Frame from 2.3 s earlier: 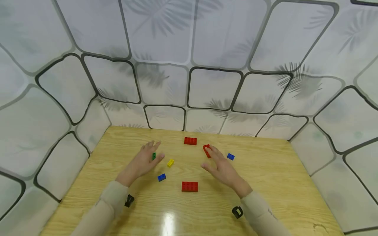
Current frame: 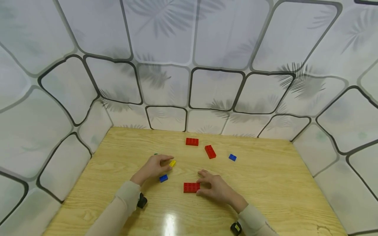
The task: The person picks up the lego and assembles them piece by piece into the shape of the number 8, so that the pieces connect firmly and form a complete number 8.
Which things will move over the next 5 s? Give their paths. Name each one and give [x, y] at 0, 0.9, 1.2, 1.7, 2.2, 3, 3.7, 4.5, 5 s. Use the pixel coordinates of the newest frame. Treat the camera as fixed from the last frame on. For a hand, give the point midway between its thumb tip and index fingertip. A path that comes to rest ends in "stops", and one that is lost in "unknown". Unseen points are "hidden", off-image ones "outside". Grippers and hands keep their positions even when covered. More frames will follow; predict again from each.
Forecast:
small yellow lego brick: [172, 163] [173, 165] [173, 165] [172, 165] [174, 168] [181, 180] [183, 184] [185, 185] [185, 185]
left hand: [173, 162] [174, 165] [174, 164] [174, 166] [176, 169] [183, 181] [185, 186] [187, 186] [188, 186]

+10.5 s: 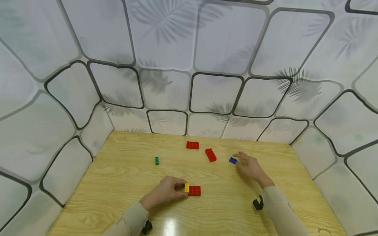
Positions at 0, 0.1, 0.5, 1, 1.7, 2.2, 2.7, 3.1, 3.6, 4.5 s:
small blue lego brick: [233, 161] [233, 161] [233, 161] [233, 160] [231, 160] [231, 160] [230, 161] [228, 164] [221, 168] [205, 183]
right hand: [235, 159] [235, 159] [234, 158] [232, 161] [232, 160] [230, 160] [229, 162] [227, 164] [220, 169] [203, 185]

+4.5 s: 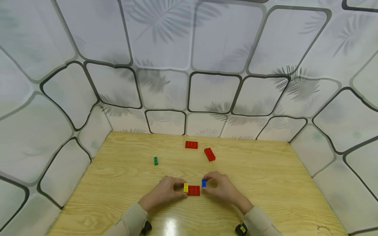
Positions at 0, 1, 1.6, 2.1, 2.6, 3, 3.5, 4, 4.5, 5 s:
small blue lego brick: [204, 183] [199, 187] stops
right hand: [202, 184] [197, 189] [197, 189] [197, 189] [197, 190] [197, 190] [197, 190] [197, 191] [204, 173] [208, 167]

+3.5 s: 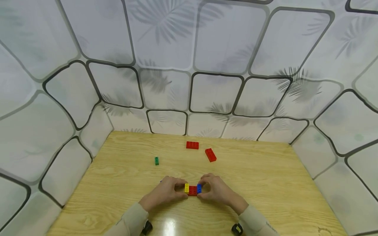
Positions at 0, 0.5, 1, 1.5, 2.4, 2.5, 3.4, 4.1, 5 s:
right hand: [198, 191] [198, 191] [205, 173] [209, 168] [212, 163] [213, 162] [213, 158] stops

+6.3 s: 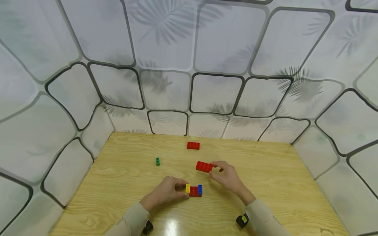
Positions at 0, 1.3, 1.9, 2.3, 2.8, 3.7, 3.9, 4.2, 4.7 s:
long red lego brick: [204, 167] [196, 179] [195, 184] stops
right hand: [209, 168] [201, 179] [199, 184] [199, 185] stops

